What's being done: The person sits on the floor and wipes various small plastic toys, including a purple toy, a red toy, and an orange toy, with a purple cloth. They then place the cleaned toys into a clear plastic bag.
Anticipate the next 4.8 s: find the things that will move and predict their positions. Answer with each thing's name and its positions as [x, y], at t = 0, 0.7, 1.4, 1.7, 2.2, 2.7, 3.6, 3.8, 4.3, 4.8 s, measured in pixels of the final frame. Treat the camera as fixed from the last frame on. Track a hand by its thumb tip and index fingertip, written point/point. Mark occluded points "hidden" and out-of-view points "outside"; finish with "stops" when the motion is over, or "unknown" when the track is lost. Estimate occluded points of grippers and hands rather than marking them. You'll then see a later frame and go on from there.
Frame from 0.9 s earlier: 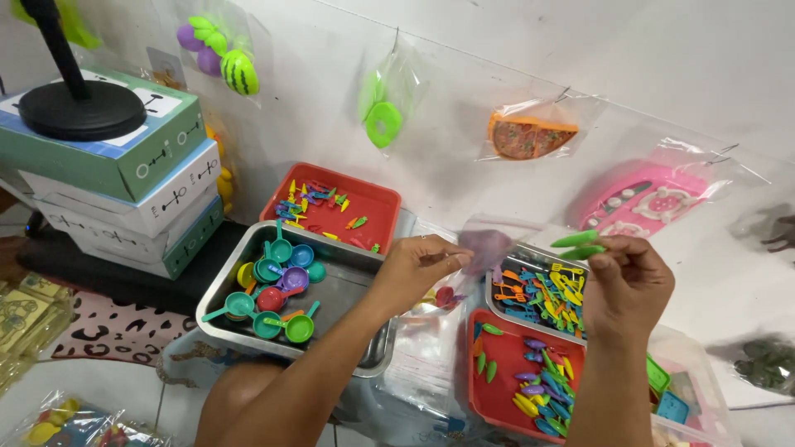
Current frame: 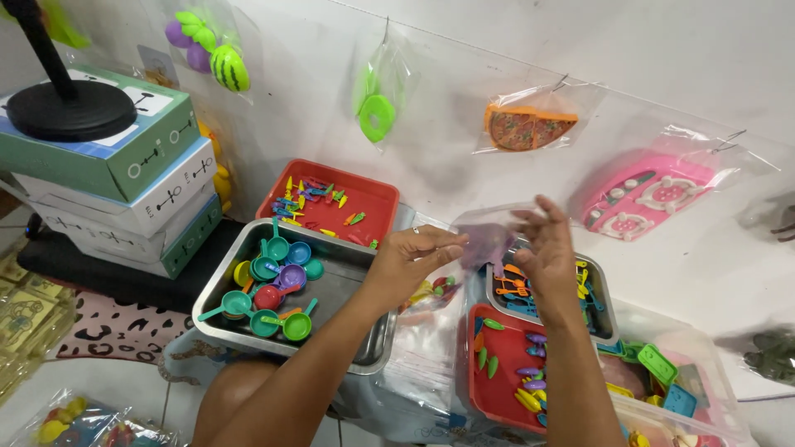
clear plastic bag of small toys: [447, 271] [461, 276] [449, 284] [446, 286] [459, 274] [457, 266] [458, 247] [462, 254] [464, 268] [464, 271]
pair of green toy vegetables: [440, 288] [463, 286] [457, 288] [455, 289] [469, 268] [457, 252] [460, 224] [468, 234] [475, 240] [475, 239]
left hand: [461, 253]/[463, 242] [459, 262]/[465, 251] [439, 257]/[419, 213] [441, 283]/[442, 249] [454, 252]/[460, 245] [437, 223]/[443, 220] [467, 262]/[455, 243] [474, 270]/[466, 251] [465, 258]/[470, 251] [476, 254]/[490, 247]
right hand: [515, 247]/[537, 198] [490, 276]/[490, 267] [484, 278]/[496, 263] [480, 295]/[483, 270] [499, 284]/[504, 256] [476, 293]/[484, 250] [468, 290]/[477, 252] [472, 294]/[483, 245] [475, 286]/[502, 230] [451, 302]/[472, 231]

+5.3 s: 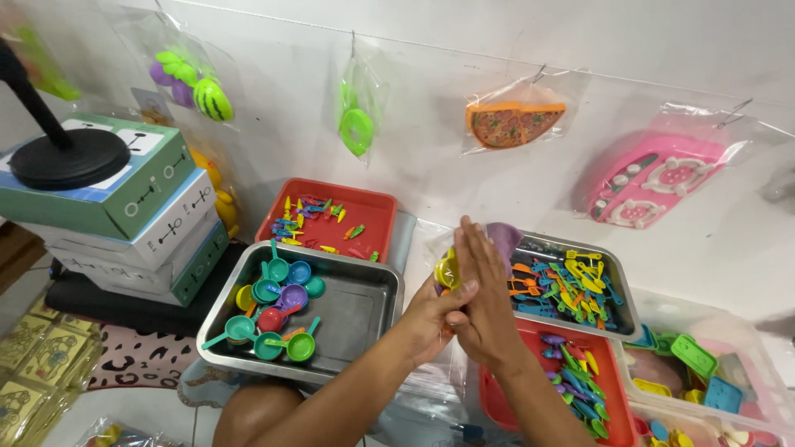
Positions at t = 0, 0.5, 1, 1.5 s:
clear plastic bag of small toys: [448, 273] [457, 259] [466, 248] [466, 252]
left hand: [477, 282]/[474, 256] [463, 275]/[451, 222] [472, 281]/[463, 255] [474, 283]/[461, 257]
right hand: [451, 326]/[457, 230] [474, 291]/[472, 272] [485, 274]/[483, 259] [484, 285]/[497, 273]

